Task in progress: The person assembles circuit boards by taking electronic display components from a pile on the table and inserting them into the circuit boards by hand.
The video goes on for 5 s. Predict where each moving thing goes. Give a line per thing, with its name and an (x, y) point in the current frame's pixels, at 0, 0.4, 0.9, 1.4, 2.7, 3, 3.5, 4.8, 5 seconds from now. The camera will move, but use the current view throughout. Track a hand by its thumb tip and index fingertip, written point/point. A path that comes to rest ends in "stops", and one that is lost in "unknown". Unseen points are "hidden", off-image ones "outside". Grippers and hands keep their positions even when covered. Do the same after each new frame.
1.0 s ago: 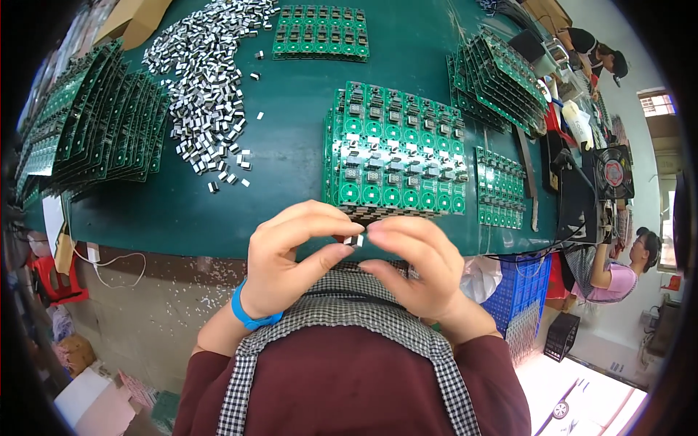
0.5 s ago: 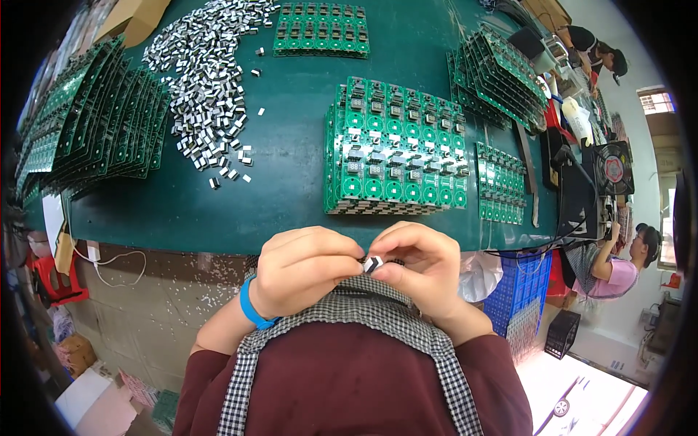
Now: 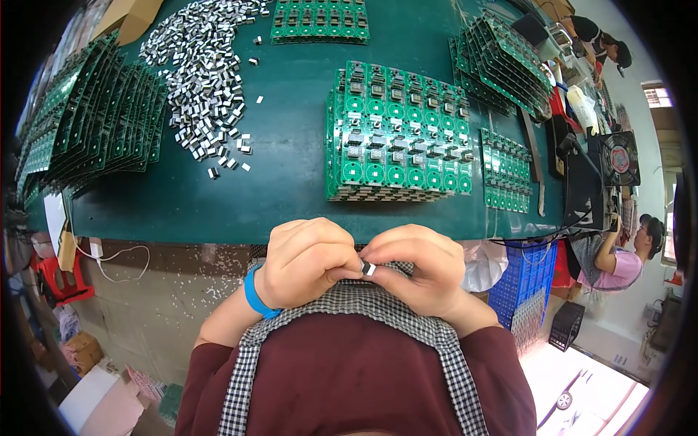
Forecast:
small black and white display component: (368, 268) (367, 281) (372, 265) (438, 160) stops
small black and white display component: hidden hidden hidden hidden (366, 262) (368, 274) (398, 242) (452, 164) (452, 164)
left hand: (367, 271)/(353, 260) (365, 280)/(355, 268) (362, 265)/(363, 249) (245, 167)/(240, 145) (349, 251)/(351, 245) (357, 267)/(361, 257) (342, 258)/(334, 254) (356, 261)/(356, 235) (354, 258)/(354, 245)
right hand: (364, 271)/(369, 252) (360, 282)/(369, 267) (368, 269)/(378, 260) (449, 167)/(448, 155) (358, 266)/(368, 251) (362, 277)/(368, 262) (407, 232)/(408, 225) (364, 267)/(373, 246) (364, 266)/(371, 245)

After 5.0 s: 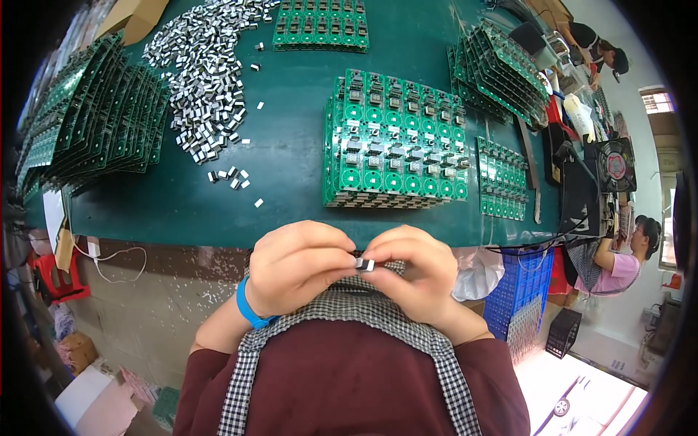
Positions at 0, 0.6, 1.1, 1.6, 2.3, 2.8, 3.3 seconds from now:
small black and white display component: (364, 264) (362, 273) (361, 282) (363, 270) (402, 256) (461, 175) hidden
left hand: (350, 264)/(351, 250) (357, 272)/(347, 261) (355, 276)/(351, 269) (351, 266)/(357, 256) (356, 281)/(354, 275) (350, 211)/(368, 146) (353, 195)/(369, 118)
right hand: (361, 271)/(367, 251) (357, 277)/(366, 260) (358, 284)/(361, 269) (366, 275)/(373, 261) (400, 258)/(411, 245) (469, 182)/(473, 171) unknown

